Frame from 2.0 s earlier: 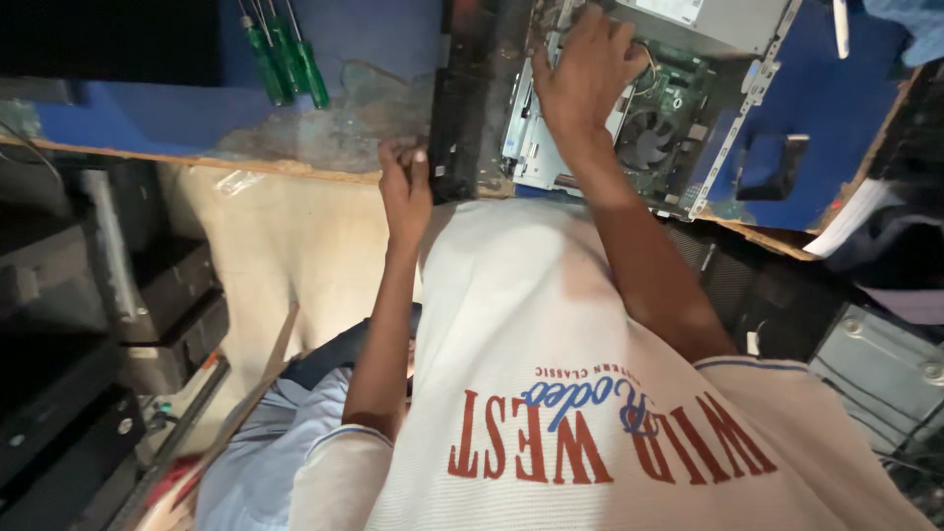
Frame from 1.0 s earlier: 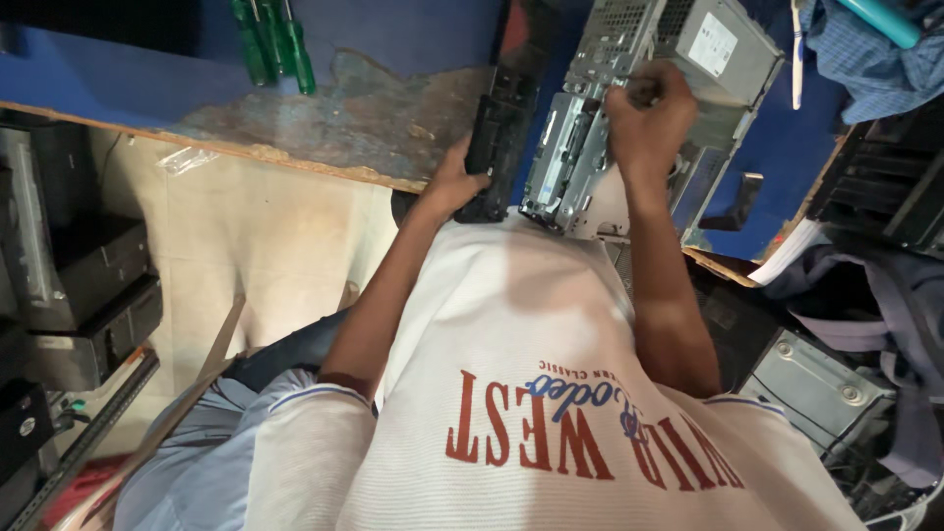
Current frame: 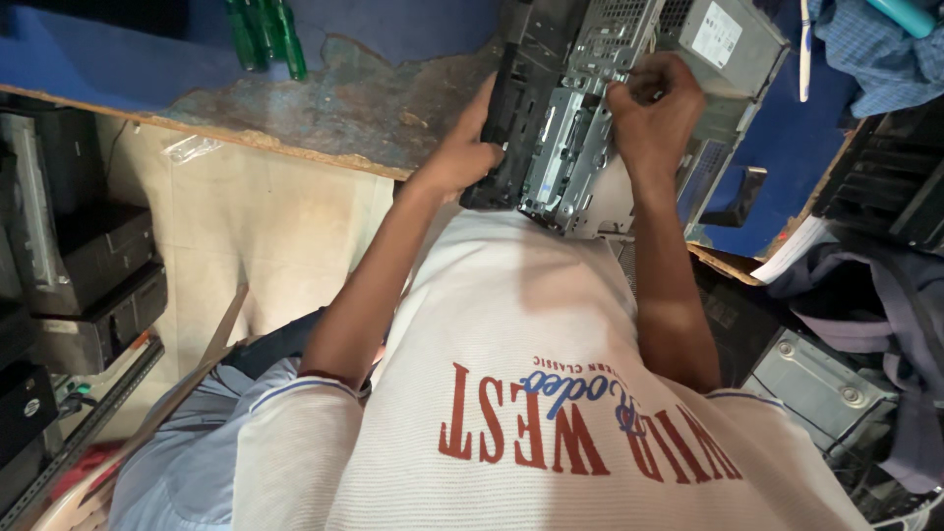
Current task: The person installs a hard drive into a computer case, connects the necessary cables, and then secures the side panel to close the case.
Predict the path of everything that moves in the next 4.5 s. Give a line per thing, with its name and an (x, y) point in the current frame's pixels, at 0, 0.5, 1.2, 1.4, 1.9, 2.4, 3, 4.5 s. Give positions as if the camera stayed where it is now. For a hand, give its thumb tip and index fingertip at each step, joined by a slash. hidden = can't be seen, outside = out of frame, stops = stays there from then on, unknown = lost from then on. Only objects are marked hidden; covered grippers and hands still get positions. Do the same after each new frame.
open metal computer case: (664, 115) (659, 112) (643, 115) (636, 113) (638, 110) (643, 109) (656, 112) (655, 106)
black front bezel: (522, 89) (529, 82) (519, 85) (510, 88) (513, 95) (523, 93) (539, 99) (534, 103)
left hand: (496, 157)/(507, 66) (510, 153)/(519, 63) (504, 164)/(504, 77) (497, 164)/(494, 83) (518, 164)/(504, 90) (544, 157)/(499, 98) (548, 201)/(519, 150) (543, 155)/(517, 111)
right hand: (619, 86)/(632, 72) (615, 83)/(629, 65) (571, 89)/(589, 74) (549, 93)/(566, 77) (565, 88)/(552, 74) (521, 75)/(557, 73) (536, 69)/(560, 66) (534, 73)/(556, 69)

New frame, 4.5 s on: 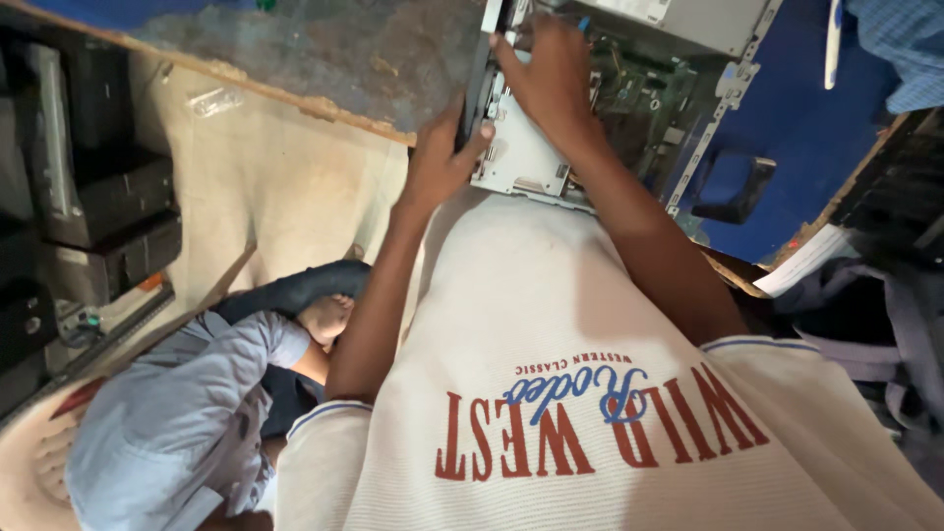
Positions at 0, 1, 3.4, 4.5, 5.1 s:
open metal computer case: (619, 83) (547, 70) (539, 113) (551, 107) (566, 91)
black front bezel: (478, 71) (417, 53) (455, 188) (463, 169) (461, 155)
left hand: (491, 130)/(471, 80) (417, 64)/(416, 32) (434, 164)/(420, 147) (431, 141)/(424, 123) (438, 123)/(424, 110)
right hand: (490, 38)/(516, 35) (475, 97)/(508, 71) (564, 55)/(591, 25) (577, 59)/(612, 29) (513, 127)/(521, 109)

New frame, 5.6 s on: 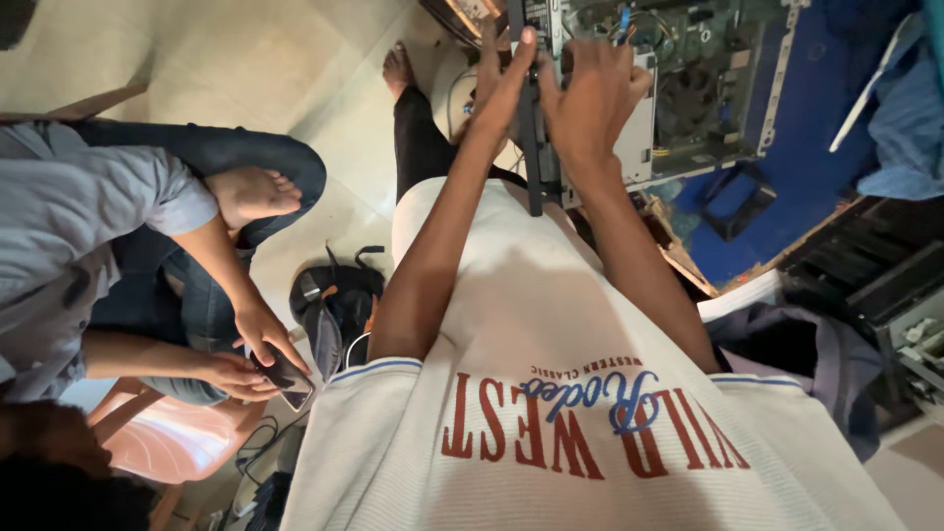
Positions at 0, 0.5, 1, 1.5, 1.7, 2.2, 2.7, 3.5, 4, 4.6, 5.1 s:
open metal computer case: (656, 52) (676, 45) (688, 38) (692, 32) (691, 40) (696, 34) (666, 52) (629, 73) (618, 83) (613, 67) (600, 64)
black front bezel: (527, 81) (549, 63) (566, 49) (563, 42) (578, 61) (577, 48) (527, 49) (518, 85) (500, 92) (522, 72) (522, 72)
left hand: (531, 46)/(503, 12) outside outside outside outside outside (513, 8)/outside outside outside (458, 52)/(429, 13) (431, 33)/(402, 2)
right hand: (545, 62)/(571, 56) outside/(657, 7) outside/(714, 1) outside outside outside (586, 29)/(576, 77) (793, 26)/(809, 20) (774, 26)/(747, 64) (756, 29)/(752, 30) (744, 22)/(737, 30)

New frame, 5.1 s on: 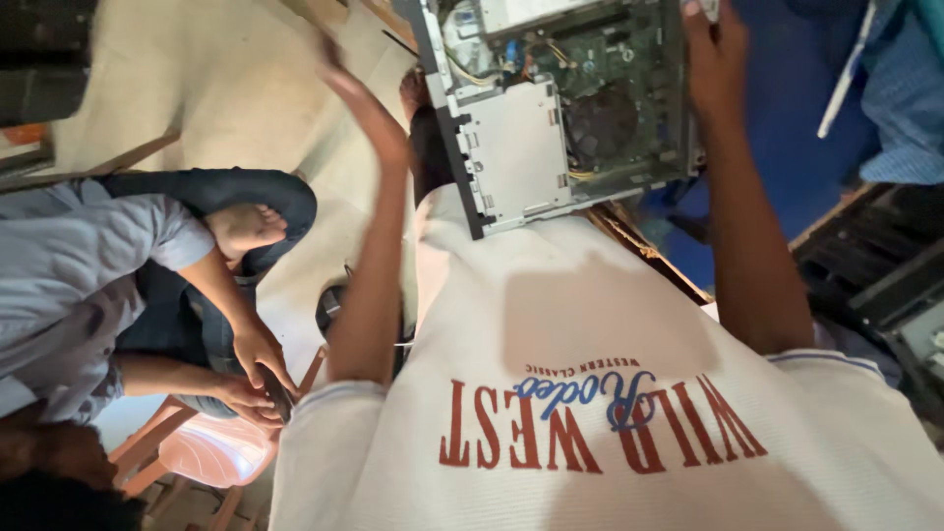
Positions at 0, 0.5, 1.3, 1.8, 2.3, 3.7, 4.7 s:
open metal computer case: (563, 66) (559, 58) (583, 7) (582, 11) (594, 12) stops
black front bezel: (440, 96) (432, 81) outside outside outside stops
black plastic fan shroud: (690, 214) (690, 214) (690, 214) (688, 212) (606, 97) (622, 105) (617, 116)
left hand: (358, 68)/(334, 40) outside outside outside (547, 79)/(569, 41) (560, 146)/(617, 35) (548, 153)/(609, 43)
right hand: (694, 7)/(694, 16) outside (718, 60)/(729, 49) (644, 209)/(667, 215) (576, 167)/(582, 138) (625, 139)/(630, 149) (626, 151)/(626, 163)

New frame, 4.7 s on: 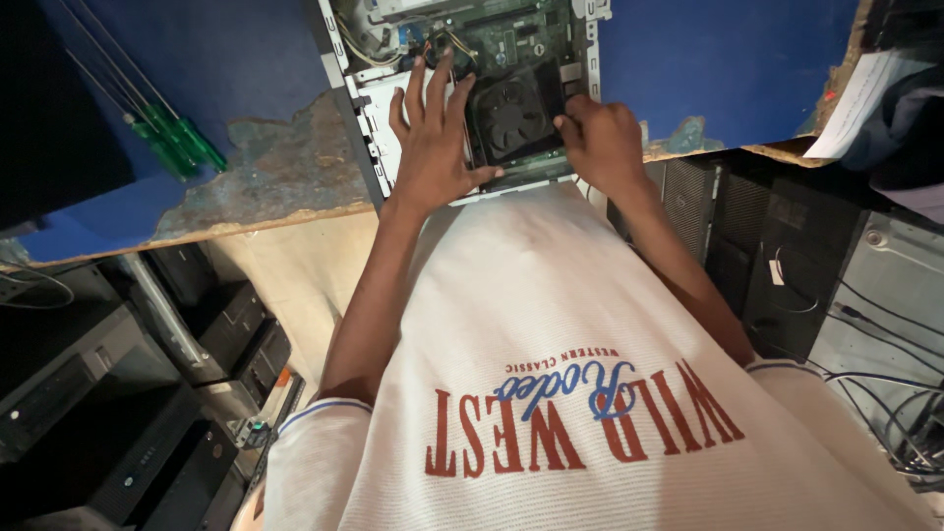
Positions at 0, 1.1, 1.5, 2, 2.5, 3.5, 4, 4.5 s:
black plastic fan shroud: (519, 114) (516, 121) (518, 118) (516, 120) (513, 118) (453, 88) stops
left hand: (504, 179)/(466, 81) (494, 177)/(474, 77) (498, 178)/(471, 79) (496, 184)/(478, 80) (493, 180)/(469, 74) outside outside outside
right hand: (560, 120)/(571, 127) (554, 123)/(565, 133) (552, 115)/(569, 125) (549, 114)/(566, 119) (546, 112)/(563, 109) (576, 105)/(582, 109) (557, 104)/(564, 107) (468, 135)/(474, 125)

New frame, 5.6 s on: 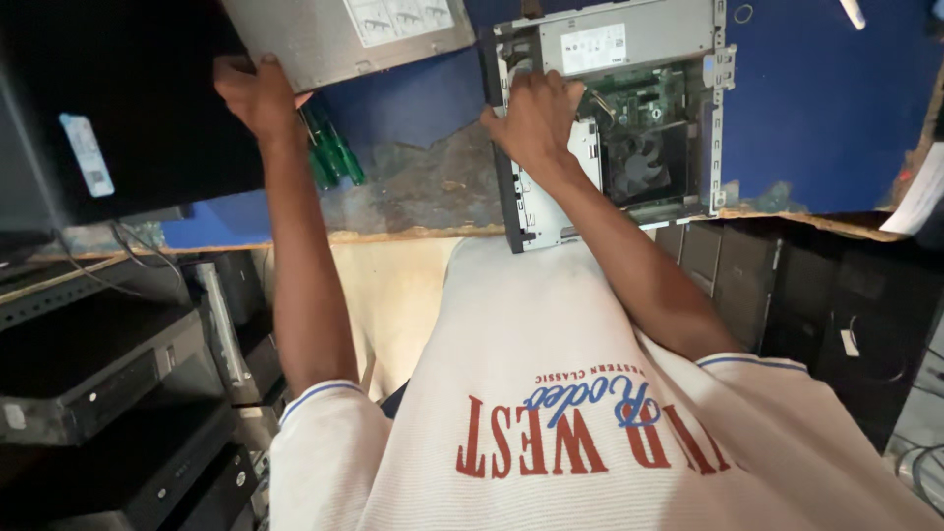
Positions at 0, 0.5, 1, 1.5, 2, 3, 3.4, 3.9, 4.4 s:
open metal computer case: (612, 118) (596, 106) stops
dark metal side panel: (348, 22) (347, 57) (459, 58) (478, 89) (550, 133) (747, 89) (667, 93) (633, 93) (628, 103)
left hand: (266, 57)/(256, 54) (284, 47)/(252, 28) (403, 115)/(387, 91) (311, 163)/(330, 156) (458, 165)/(442, 171) (662, 126)/(655, 95) (573, 105)/(551, 90) (516, 110)/(502, 113) (549, 77)/(471, 63)
right hand: (488, 109)/(517, 94) (491, 26)/(500, 34) (522, 12)/(520, 2) (602, 91)/(588, 36) (695, 160)/(691, 122) outside/(892, 120) (756, 107)/(793, 78) (729, 86)/(755, 64) (729, 87)/(779, 49)

